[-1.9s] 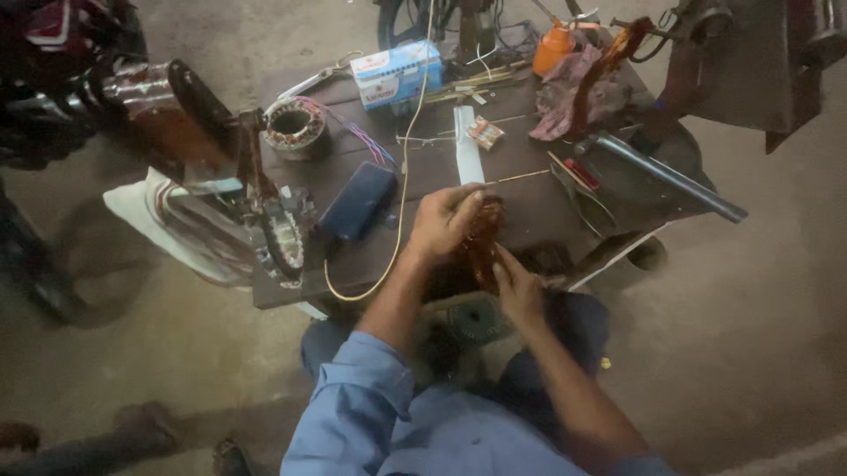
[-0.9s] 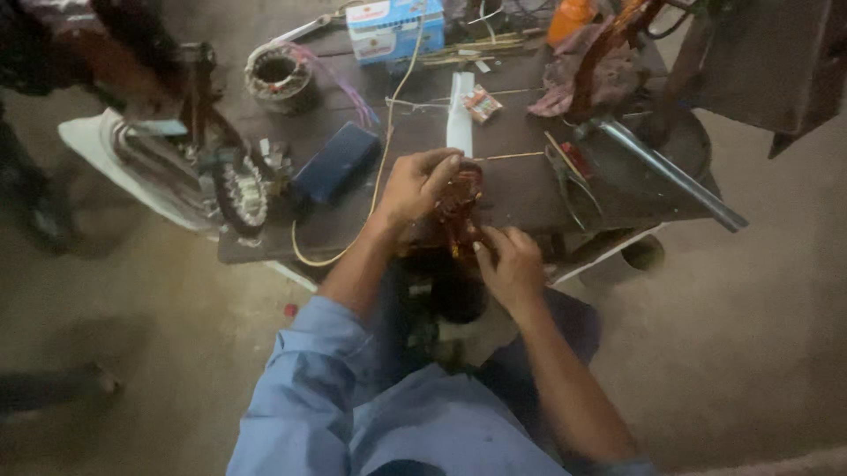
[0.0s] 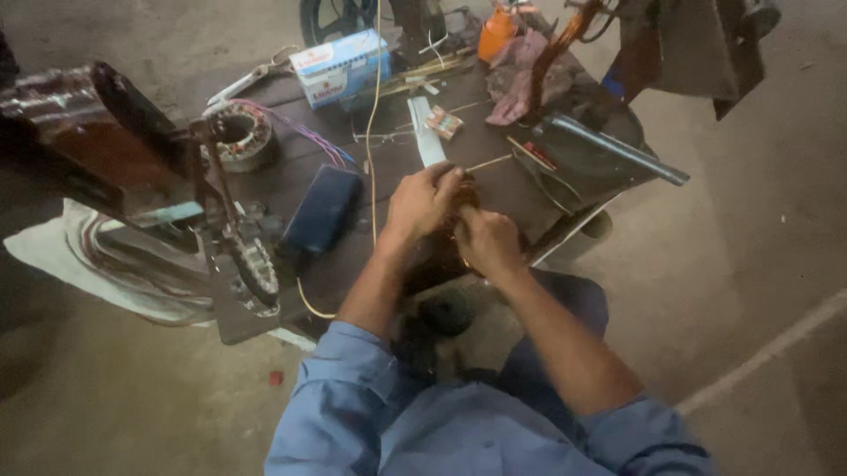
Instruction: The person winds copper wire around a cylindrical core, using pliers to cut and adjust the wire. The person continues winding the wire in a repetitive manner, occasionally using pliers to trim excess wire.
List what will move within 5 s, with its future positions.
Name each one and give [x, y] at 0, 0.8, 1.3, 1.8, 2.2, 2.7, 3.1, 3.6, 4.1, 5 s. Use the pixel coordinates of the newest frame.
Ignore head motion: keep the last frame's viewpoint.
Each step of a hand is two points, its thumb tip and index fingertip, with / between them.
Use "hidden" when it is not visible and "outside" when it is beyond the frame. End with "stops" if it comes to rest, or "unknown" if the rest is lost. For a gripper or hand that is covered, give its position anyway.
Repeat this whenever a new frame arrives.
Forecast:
copper wire coil bundle: [463, 238] [467, 255] [454, 213] [455, 215] [460, 217] [461, 221] [456, 223] [450, 225] [447, 228] [459, 219]
left hand: [462, 169]/[453, 161] [474, 181]/[461, 167] [444, 163]/[440, 162] [448, 159]/[443, 160] [456, 162]/[447, 161] [453, 158]/[447, 158] [475, 182]/[465, 168] [430, 175]/[435, 167] [425, 177]/[432, 167] [454, 180]/[451, 167]

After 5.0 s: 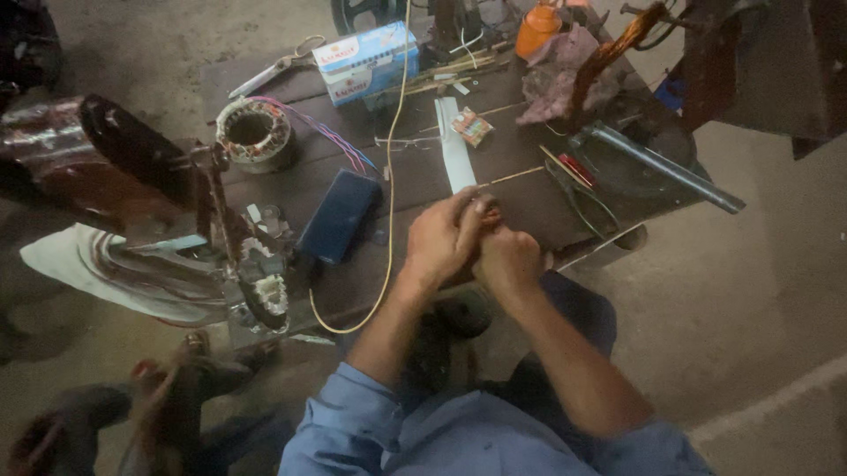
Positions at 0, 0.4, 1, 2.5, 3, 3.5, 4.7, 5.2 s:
left hand: [479, 205]/[476, 188] [497, 208]/[485, 187] [499, 205]/[490, 186] [503, 201]/[492, 180] [494, 199]/[488, 186] [498, 199]/[494, 184] [472, 194]/[467, 181] [485, 197]/[478, 182]
right hand: [475, 251]/[486, 240] [472, 236]/[488, 233] [479, 232]/[486, 230] [467, 228]/[484, 203] unknown

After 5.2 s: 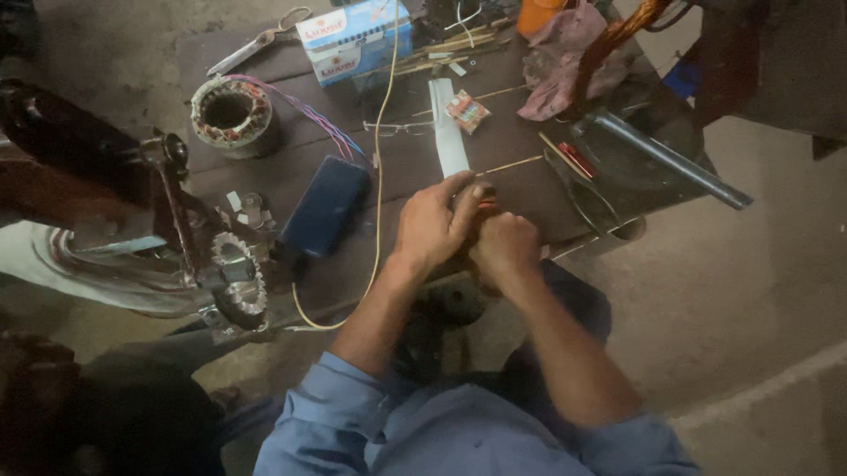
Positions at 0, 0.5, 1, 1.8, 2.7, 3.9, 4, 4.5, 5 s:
copper wire coil bundle: [478, 238] [472, 246] [481, 247] [499, 244] [496, 258] [490, 228] [482, 235] [480, 221] [516, 238]
left hand: [478, 193]/[471, 175] [464, 184]/[462, 169] [464, 183]/[461, 170] [452, 180]/[451, 171] [462, 193]/[457, 176] [452, 190]/[451, 176] [453, 187]/[451, 173] [451, 186]/[450, 172] [464, 191]/[459, 173]
right hand: [477, 246]/[488, 244] [478, 248]/[484, 231] [483, 242]/[492, 223] [518, 233]/[508, 217] [519, 268]/[502, 265] [483, 247]/[491, 250] [474, 256]/[493, 246] [477, 228]/[478, 227] [537, 237]/[529, 238]

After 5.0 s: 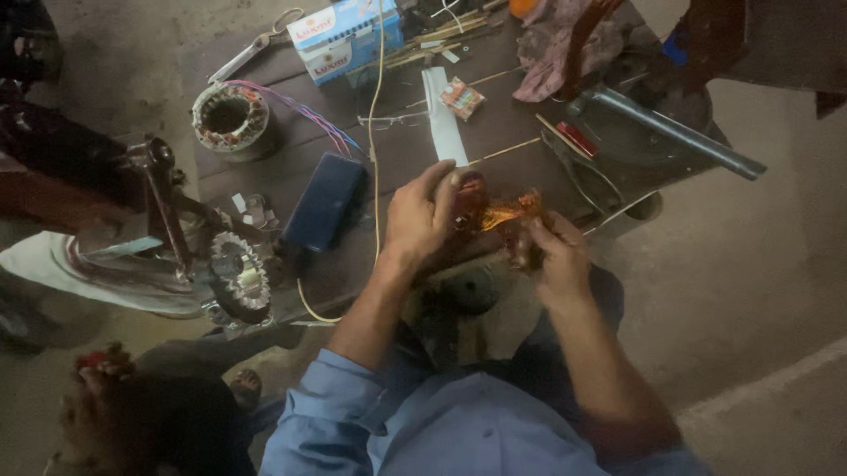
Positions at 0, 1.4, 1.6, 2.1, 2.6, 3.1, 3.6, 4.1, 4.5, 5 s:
copper wire coil bundle: [512, 222] [503, 265] [495, 276] [496, 277] [479, 252] [490, 246] [492, 263] [488, 244] [480, 275] [494, 264]
left hand: [453, 177]/[449, 160] [475, 174]/[468, 159] [477, 174]/[470, 160] [477, 181]/[470, 164] [483, 188]/[474, 168] [478, 186]/[468, 169] [482, 191]/[472, 170] [485, 189]/[474, 170] stops
right hand: [533, 219]/[525, 221] [521, 324]/[524, 319] [498, 349]/[516, 345] [482, 328]/[487, 301] [464, 258]/[478, 242] [473, 289]/[472, 273] [495, 262]/[513, 242] [477, 243]/[494, 217] [480, 232]/[483, 215] [520, 264]/[516, 247]

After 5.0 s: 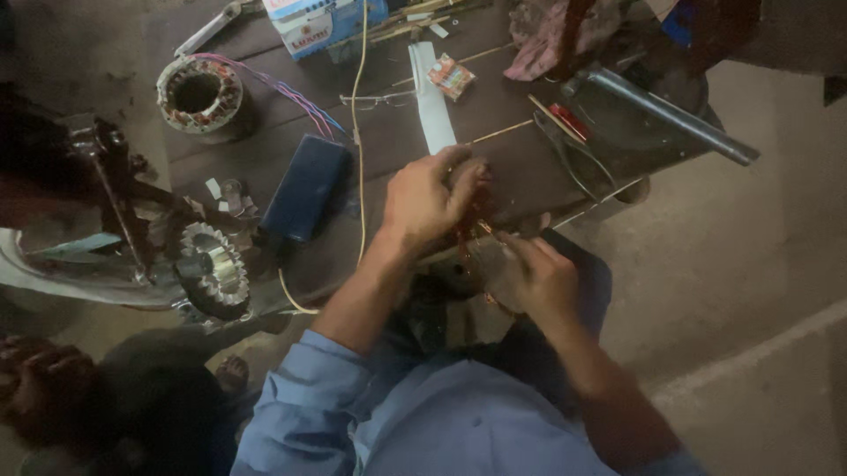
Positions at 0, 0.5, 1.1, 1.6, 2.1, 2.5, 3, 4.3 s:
cylindrical stator core: [464, 188] [458, 189] [455, 185] [457, 183] [457, 179] [461, 184] [446, 181] [452, 189]
copper wire coil bundle: [484, 254] [492, 253] [477, 253] [467, 241] [465, 230] [467, 222] [459, 215] [505, 234]
left hand: [476, 171]/[466, 150] [457, 164]/[450, 146] [453, 162]/[448, 146] [454, 163]/[448, 145] [453, 160]/[446, 143] [456, 165]/[451, 146] [430, 159]/[434, 145] [448, 170]/[447, 152]
right hand: [511, 254]/[506, 236] [520, 253]/[526, 231] [470, 217]/[468, 195] [465, 216]/[474, 205] [469, 204]/[471, 204] [470, 209]/[474, 203] [464, 205]/[464, 200] [562, 173]/[588, 161]

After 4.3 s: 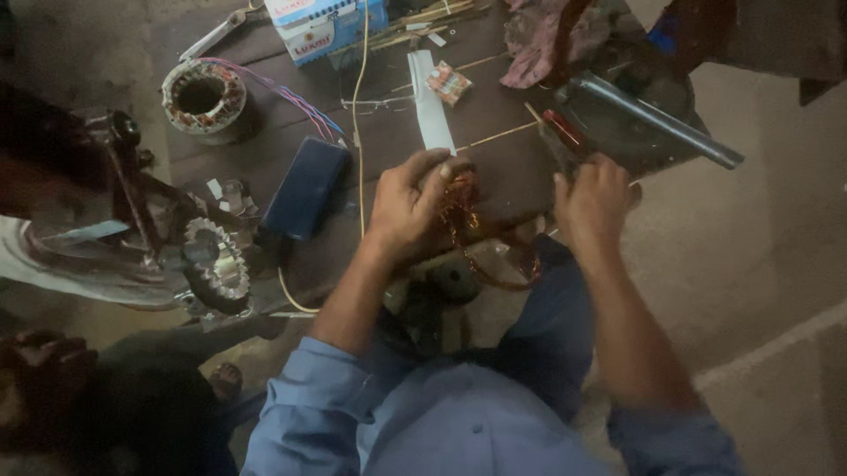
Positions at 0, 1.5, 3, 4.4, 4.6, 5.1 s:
cylindrical stator core: [450, 186] [455, 179] [462, 172] [458, 180] stops
copper wire coil bundle: [492, 245] [492, 245] [492, 245] [492, 245] [492, 245] [477, 223]
dark metal pliers: [561, 152] [458, 246] [468, 244] [497, 277] [549, 204] [556, 145]
left hand: [446, 167]/[445, 151] [451, 155]/[456, 144] [459, 148]/[461, 141] [452, 158]/[451, 143] stops
right hand: [556, 174]/[581, 163] [459, 278]/[470, 249] [467, 284]/[455, 262] [516, 322]/[497, 300] [544, 253]/[553, 232] [463, 225]/[478, 214]

